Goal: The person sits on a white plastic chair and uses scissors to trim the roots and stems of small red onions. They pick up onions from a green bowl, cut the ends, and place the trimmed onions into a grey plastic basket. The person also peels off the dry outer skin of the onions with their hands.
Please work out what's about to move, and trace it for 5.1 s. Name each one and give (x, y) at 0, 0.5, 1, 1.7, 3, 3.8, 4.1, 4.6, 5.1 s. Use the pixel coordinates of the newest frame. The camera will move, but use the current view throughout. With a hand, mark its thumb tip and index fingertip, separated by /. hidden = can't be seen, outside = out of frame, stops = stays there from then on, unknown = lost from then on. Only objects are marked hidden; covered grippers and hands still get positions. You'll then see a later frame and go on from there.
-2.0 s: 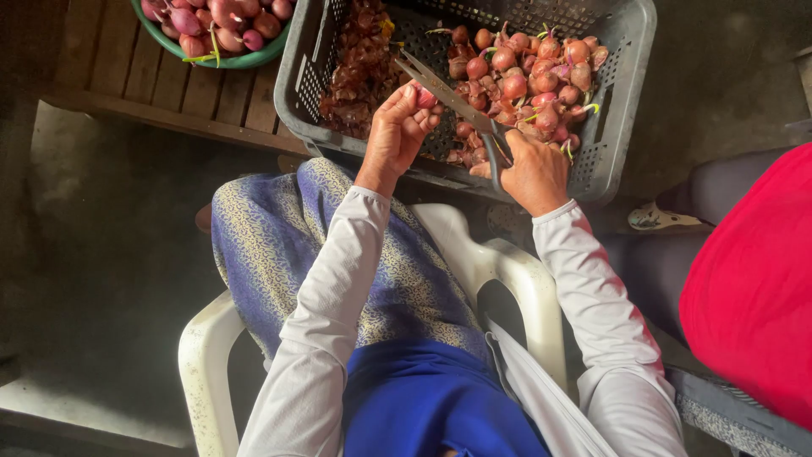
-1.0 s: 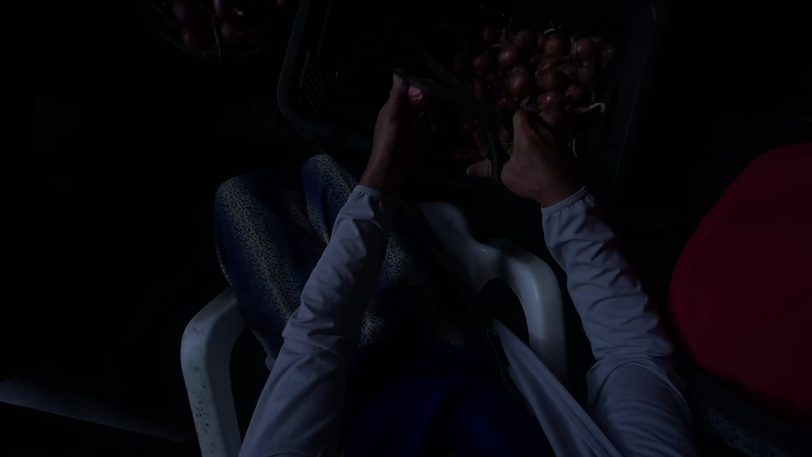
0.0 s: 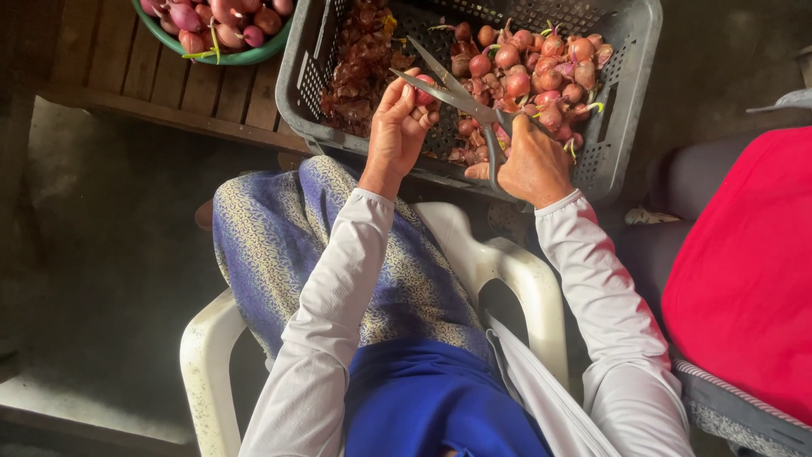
grey-handled metal scissors: (477, 109) (475, 112) (474, 111) (477, 105) (494, 139) stops
small red onion: (424, 91) (419, 89) (420, 88) (422, 89) (434, 90) (444, 93) (449, 98) (458, 101) (464, 109)
left hand: (411, 89)/(418, 70) (410, 90)/(414, 68) (408, 88)/(415, 68) (408, 84)/(421, 71) (419, 89)/(433, 73) (432, 92)/(441, 75) (436, 99)/(444, 80) (447, 109)/(439, 81) (446, 101)/(447, 103)
right hand: (470, 161)/(518, 136) (475, 152)/(515, 141) (464, 165)/(516, 136) (473, 166)/(517, 135) (476, 109)/(475, 101) (500, 73)/(490, 96) (452, 97)/(459, 89) (452, 111)/(464, 82) (474, 107)/(475, 89)

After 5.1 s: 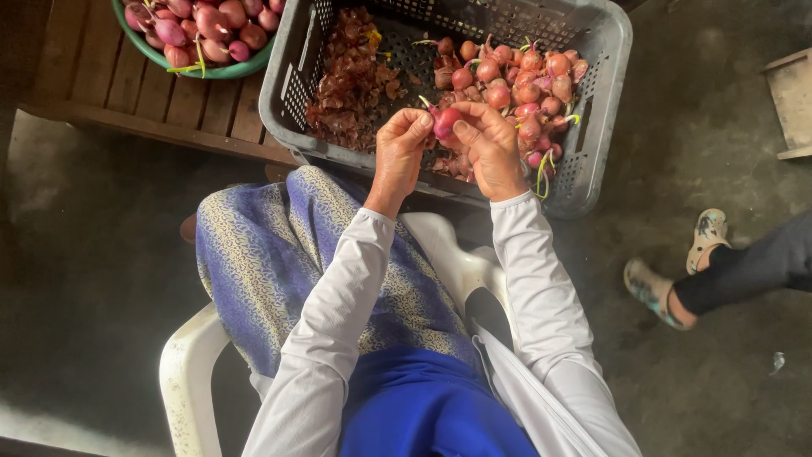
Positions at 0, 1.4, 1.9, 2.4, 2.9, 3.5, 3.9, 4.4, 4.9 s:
small red onion: (447, 123) (429, 123) (443, 127) (347, 90) outside hidden hidden hidden hidden
left hand: (429, 116)/(429, 118) (416, 106)/(416, 116) (428, 111)/(425, 120) (335, 74)/(332, 78) outside outside outside outside (470, 116)/(477, 107)
right hand: (455, 121)/(456, 104) (433, 131)/(446, 118) (427, 129)/(448, 112) (423, 142)/(430, 149) (414, 151)/(421, 158) (414, 144)/(417, 149) (415, 138)/(424, 148) (438, 143)/(448, 148) (473, 169)/(493, 135)

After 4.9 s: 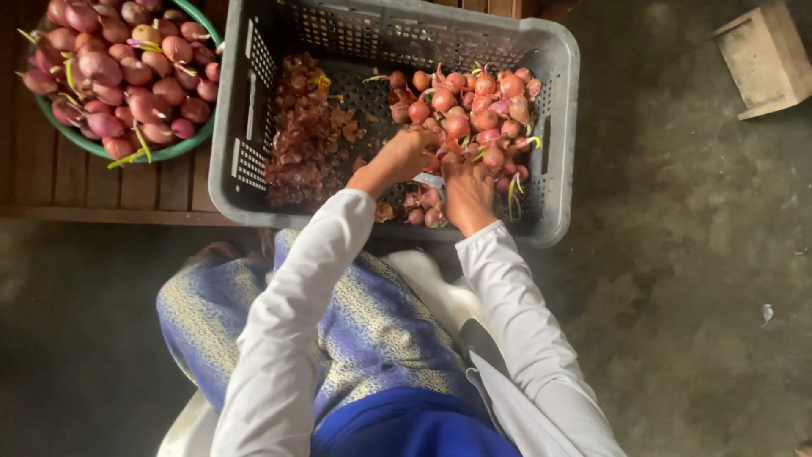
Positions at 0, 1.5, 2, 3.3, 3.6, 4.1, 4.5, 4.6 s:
grey-handled metal scissors: (444, 184) (454, 185) (426, 189) (421, 180) (414, 187) (421, 183) (414, 191) (413, 191)
small red onion: hidden (406, 141) (371, 152) (370, 165) (368, 166) stops
left hand: (426, 152)/(432, 142) (410, 144)/(403, 127) (363, 164)/(355, 144) (355, 164)/(370, 140) (360, 170)/(369, 141) (362, 174)/(369, 147) (359, 171)/(372, 147) (360, 171)/(375, 153)
right hand: (438, 207)/(452, 169) (482, 216)/(479, 186) (429, 261)/(452, 196) (426, 249)/(447, 207) (416, 263)/(446, 208) (424, 251)/(446, 211) (417, 264)/(445, 209) (418, 263)/(444, 209)

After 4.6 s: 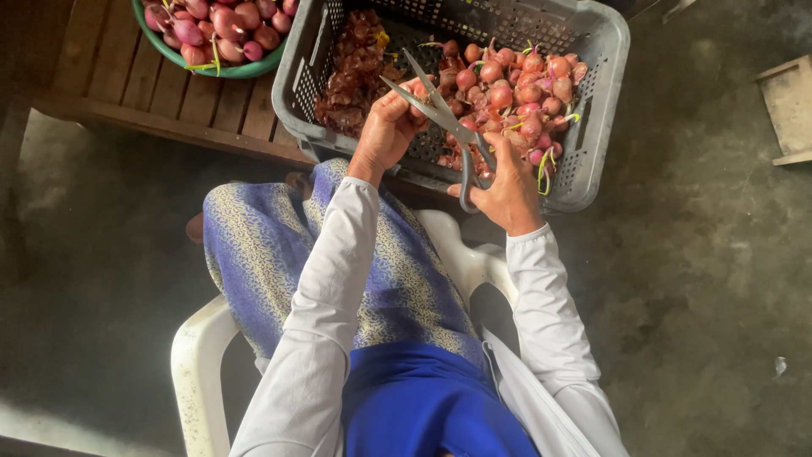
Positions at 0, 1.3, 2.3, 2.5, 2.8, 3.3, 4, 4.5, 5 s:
left hand: (414, 94)/(430, 81) (413, 89)/(421, 96) (418, 99)/(423, 79) (418, 97)/(423, 77) (417, 97)/(423, 79) (409, 87)/(426, 77) (406, 84)/(426, 88) (407, 81)/(416, 108) (403, 80)/(415, 111)

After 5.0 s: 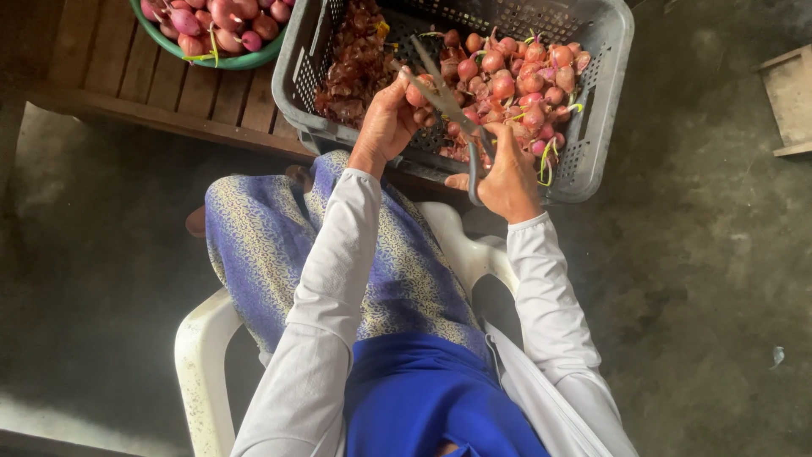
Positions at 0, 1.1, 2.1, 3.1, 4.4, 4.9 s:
grey-handled metal scissors: (463, 121) (465, 116) (467, 120) (511, 111) (443, 105) (443, 105)
small red onion: (420, 91) (426, 85) (426, 84) (449, 107) (465, 118) (463, 118)
left hand: (406, 69)/(418, 101) (421, 89)/(420, 70) (424, 92)/(421, 72) (441, 106)/(445, 87) (451, 112)/(452, 108) (451, 108)/(447, 101)
right hand: (446, 180)/(485, 132) (445, 176)/(491, 131) (450, 175)/(486, 139) (512, 129)/(519, 113) (455, 125)/(468, 102) (451, 126)/(467, 102)

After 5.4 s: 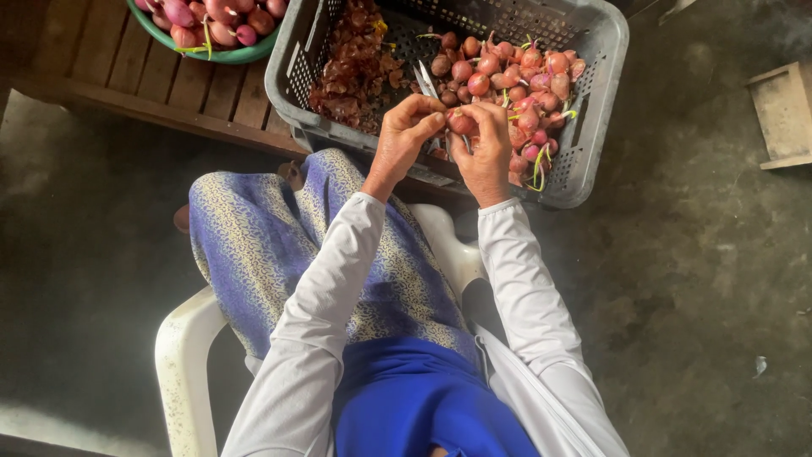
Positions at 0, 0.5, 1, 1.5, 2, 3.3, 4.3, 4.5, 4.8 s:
left hand: (445, 116)/(444, 109) (440, 113)/(439, 115) (432, 107)/(429, 109) (423, 103)/(420, 105) (409, 96)/(402, 100) (450, 116)/(448, 116) (455, 125)/(452, 107) (450, 123)/(451, 106) (457, 119)/(443, 121)
right hand: (451, 131)/(463, 108) (450, 133)/(460, 108) (458, 130)/(471, 105) (463, 122)/(471, 102) (470, 131)/(472, 106) (457, 117)/(462, 109) (467, 119)/(465, 109) stops

